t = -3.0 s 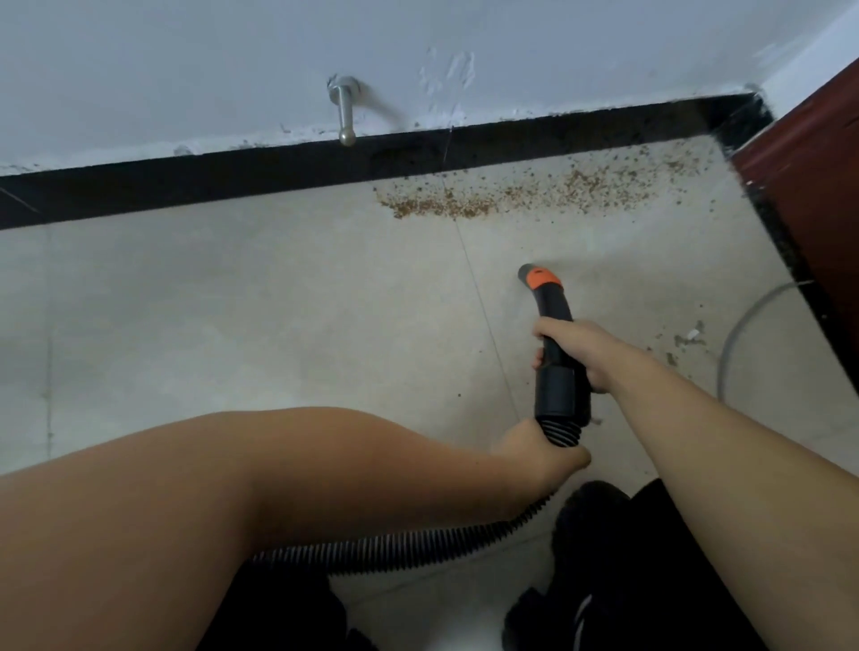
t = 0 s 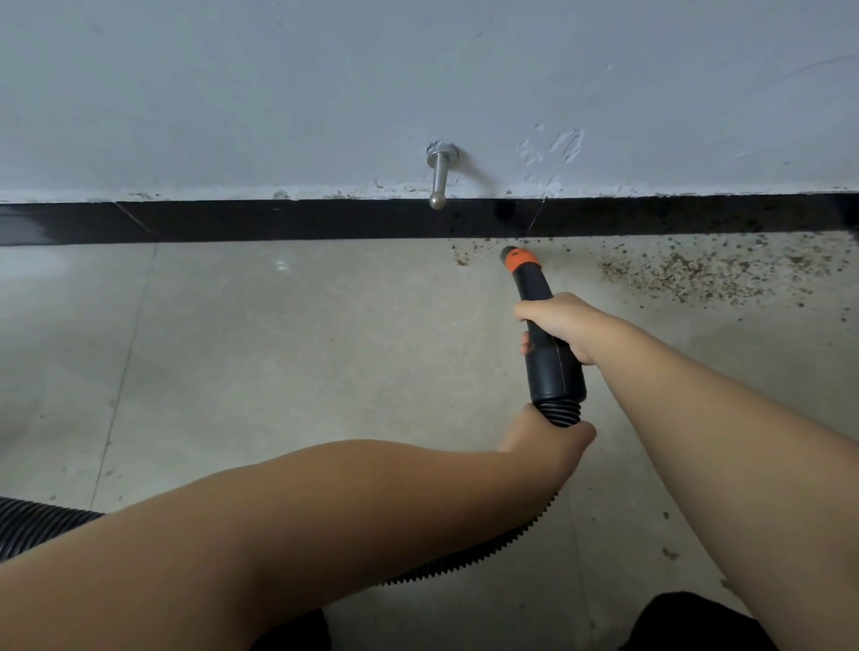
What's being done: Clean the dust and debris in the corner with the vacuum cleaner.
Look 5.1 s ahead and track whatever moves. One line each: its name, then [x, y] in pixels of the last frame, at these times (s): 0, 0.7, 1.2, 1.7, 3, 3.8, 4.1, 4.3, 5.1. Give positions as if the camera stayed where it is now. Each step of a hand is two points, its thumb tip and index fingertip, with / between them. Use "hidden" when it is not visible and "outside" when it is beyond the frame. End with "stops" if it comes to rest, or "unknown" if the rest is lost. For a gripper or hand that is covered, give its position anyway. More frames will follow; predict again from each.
black ribbed vacuum hose with orange-banded nozzle: [554, 376] [541, 370] [545, 366] [577, 392] [724, 446] [804, 450] [813, 442] [799, 448] [832, 417]
right hand: [517, 323]/[525, 320] [511, 313]/[519, 311] [513, 310]/[518, 308] [540, 331]/[547, 333] [667, 387]/[673, 384] [758, 385]/[758, 390] [761, 384]/[769, 382] [743, 389]/[752, 386] [780, 363]/[788, 363]

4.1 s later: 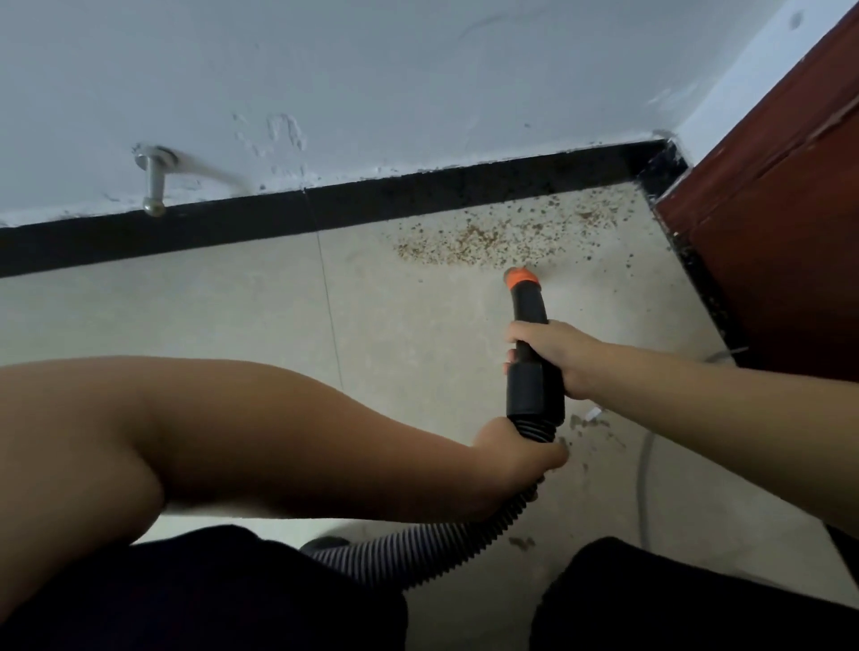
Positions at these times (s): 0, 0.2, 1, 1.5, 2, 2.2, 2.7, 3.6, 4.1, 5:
black ribbed vacuum hose with orange-banded nozzle: [534, 393] [522, 402] [559, 366] [469, 382] [536, 356] [533, 335] [457, 359] [489, 315] [425, 335] [578, 394]
left hand: [556, 456]/[542, 453] [553, 466]/[537, 461] [588, 421]/[571, 418] [506, 435]/[491, 432] [558, 407]/[546, 408] [555, 385]/[542, 385] [491, 408]/[477, 407] [512, 361]/[501, 360] [458, 379]/[446, 378] [593, 454]/[582, 450]
right hand: [500, 344]/[509, 341] [482, 352]/[490, 348] [523, 320]/[531, 319] [429, 338]/[433, 331] [504, 308]/[512, 307] [505, 291]/[513, 290] [418, 317]/[425, 312] [461, 273]/[468, 271] [388, 296]/[393, 291] [558, 339]/[567, 341]

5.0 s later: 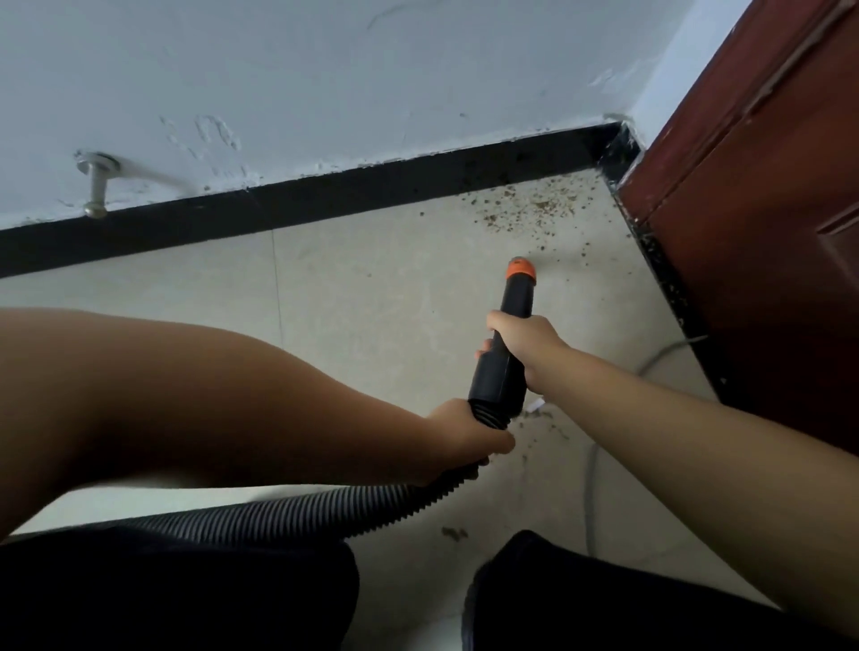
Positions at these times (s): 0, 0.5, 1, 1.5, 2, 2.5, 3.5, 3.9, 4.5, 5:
black ribbed vacuum hose with orange-banded nozzle: [498, 383] [561, 429] [585, 371] [566, 369] [591, 343] [515, 365] [514, 351] [548, 316] [549, 311] [495, 314]
left hand: [505, 442]/[495, 438] [571, 493]/[558, 488] [590, 420]/[577, 417] [576, 418]/[565, 415] [601, 388]/[592, 385] [531, 414]/[523, 412] [533, 398]/[528, 401] [559, 365]/[549, 365] [562, 355]/[552, 353] [516, 358]/[505, 352]
right hand: [485, 328]/[493, 330] [542, 363]/[551, 365] [577, 314]/[585, 318] [549, 313]/[557, 312] [577, 288]/[586, 289] [488, 309]/[497, 307] [486, 299]/[493, 297] [529, 268]/[538, 267] [529, 261]/[538, 260] [468, 267]/[475, 263]

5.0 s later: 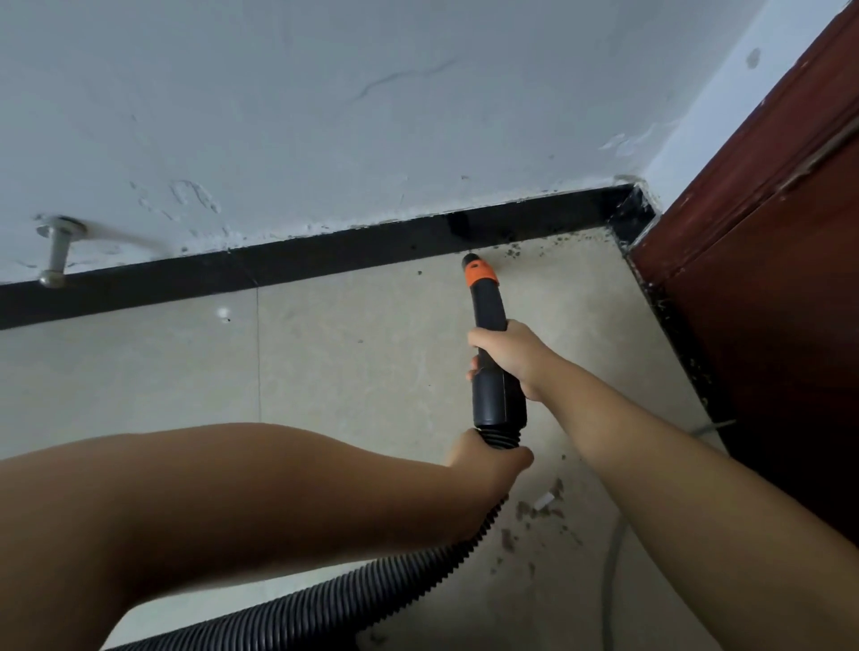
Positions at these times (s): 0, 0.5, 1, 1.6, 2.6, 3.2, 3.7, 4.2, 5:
black ribbed vacuum hose with orange-banded nozzle: [498, 403] [589, 355] [578, 341] [497, 383] [598, 392] [531, 450] [370, 426] [345, 452] [302, 407]
left hand: [522, 458]/[510, 450] [602, 406]/[591, 402] [591, 391]/[578, 389] [514, 436]/[508, 440] [623, 447]/[608, 448] [547, 518]/[535, 510] [401, 482]/[393, 490] [383, 507]/[371, 515] [339, 544]/[300, 533]
right hand: [468, 345]/[476, 342] [573, 301]/[582, 304] [559, 292]/[566, 294] [466, 331]/[473, 330] [576, 331]/[593, 333] [513, 382]/[523, 384] [324, 384]/[332, 379] [296, 411]/[306, 404] [251, 285]/[275, 267]

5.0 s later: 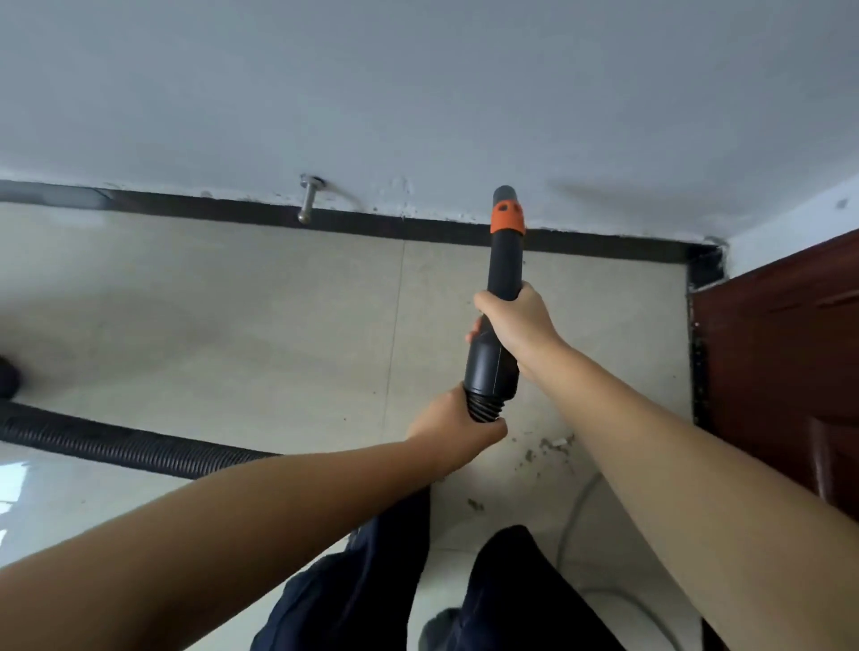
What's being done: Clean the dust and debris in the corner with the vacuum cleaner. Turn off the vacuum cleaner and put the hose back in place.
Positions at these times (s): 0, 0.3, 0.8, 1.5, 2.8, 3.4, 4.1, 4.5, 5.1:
black ribbed vacuum hose with orange-banded nozzle: [491, 369] [368, 458] hidden hidden hidden hidden hidden hidden hidden
left hand: [497, 427]/[481, 418] [396, 586]/[377, 547] unknown
right hand: [478, 304]/[489, 297] [320, 303]/[338, 275] unknown

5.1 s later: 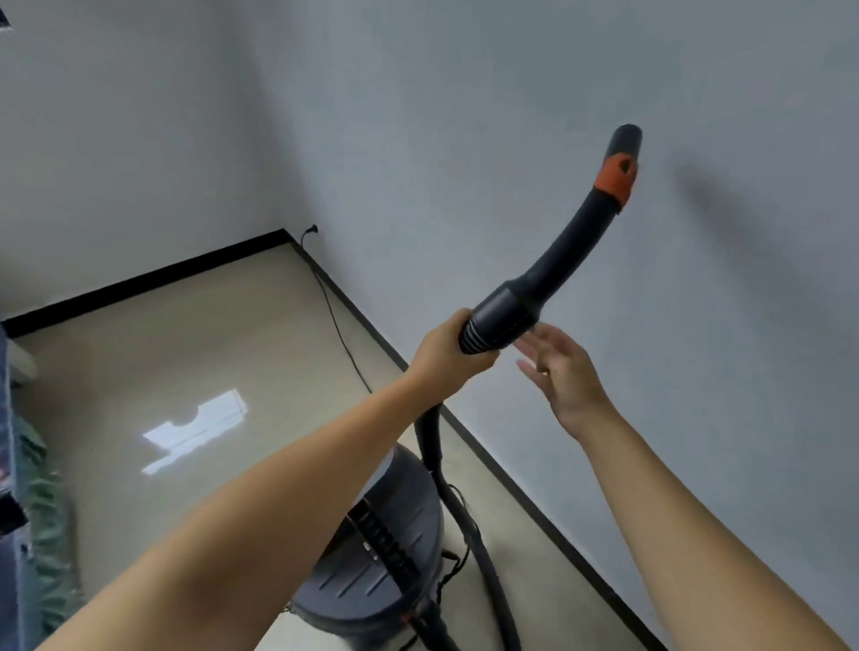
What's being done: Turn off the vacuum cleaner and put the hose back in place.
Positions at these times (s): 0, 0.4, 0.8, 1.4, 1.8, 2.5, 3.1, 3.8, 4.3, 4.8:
black ribbed vacuum hose with orange-banded nozzle: [502, 315] [464, 303] [449, 322] [346, 458] [419, 545] [455, 538] [458, 521] [463, 542] [458, 536] [367, 614]
left hand: [494, 351]/[487, 328] [451, 342]/[447, 299] [345, 328]/[345, 309] [167, 513]/[188, 489] outside outside outside/[387, 645] unknown
right hand: [523, 342]/[511, 322] [492, 279]/[495, 283] [479, 294]/[477, 299] [428, 423]/[426, 424] [414, 540]/[420, 549] [450, 562]/[469, 568] [448, 564]/[451, 567] [450, 571]/[443, 585] [446, 572]/[454, 575] [406, 524]/[423, 488]

